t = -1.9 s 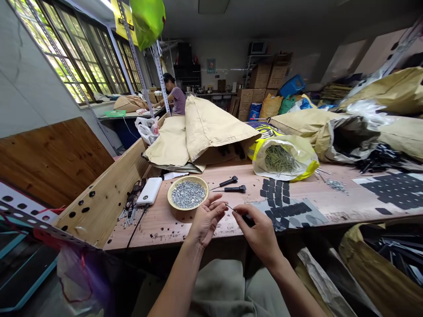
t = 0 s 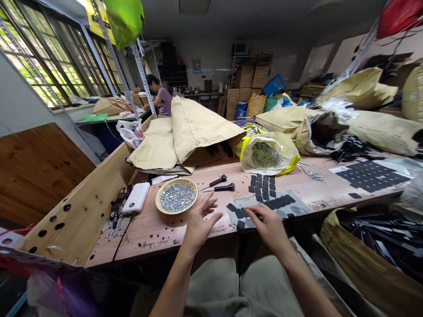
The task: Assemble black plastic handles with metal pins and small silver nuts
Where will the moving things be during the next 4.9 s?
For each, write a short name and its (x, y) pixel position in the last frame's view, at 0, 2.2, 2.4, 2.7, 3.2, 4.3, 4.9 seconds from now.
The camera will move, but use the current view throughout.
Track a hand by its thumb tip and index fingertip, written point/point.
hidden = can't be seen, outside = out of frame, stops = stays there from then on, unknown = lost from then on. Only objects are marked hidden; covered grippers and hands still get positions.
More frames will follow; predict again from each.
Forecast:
tan woven sack with white lining: (314, 275) (314, 275) (314, 275) (294, 259) (298, 267) (358, 280) (370, 280)
left hand: (221, 213)/(213, 193) (177, 202)/(180, 205) (178, 197)/(180, 199) (182, 197)/(182, 195) (179, 197)/(179, 194) (221, 183)/(218, 178) (301, 229)/(307, 230)
right hand: (253, 210)/(251, 211) (285, 217)/(286, 216) unknown

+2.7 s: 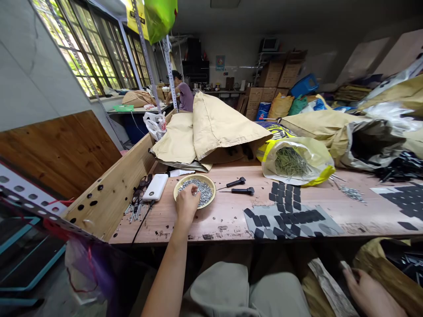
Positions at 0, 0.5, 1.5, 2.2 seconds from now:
tan woven sack with white lining: (332, 285) (334, 295) outside outside
left hand: (199, 192)/(199, 190) (197, 191)/(196, 189) (244, 184)/(241, 178) (334, 250)/(343, 252)
right hand: (341, 267)/(347, 277) (343, 273)/(341, 279) (334, 270)/(335, 272) (327, 268)/(321, 276)

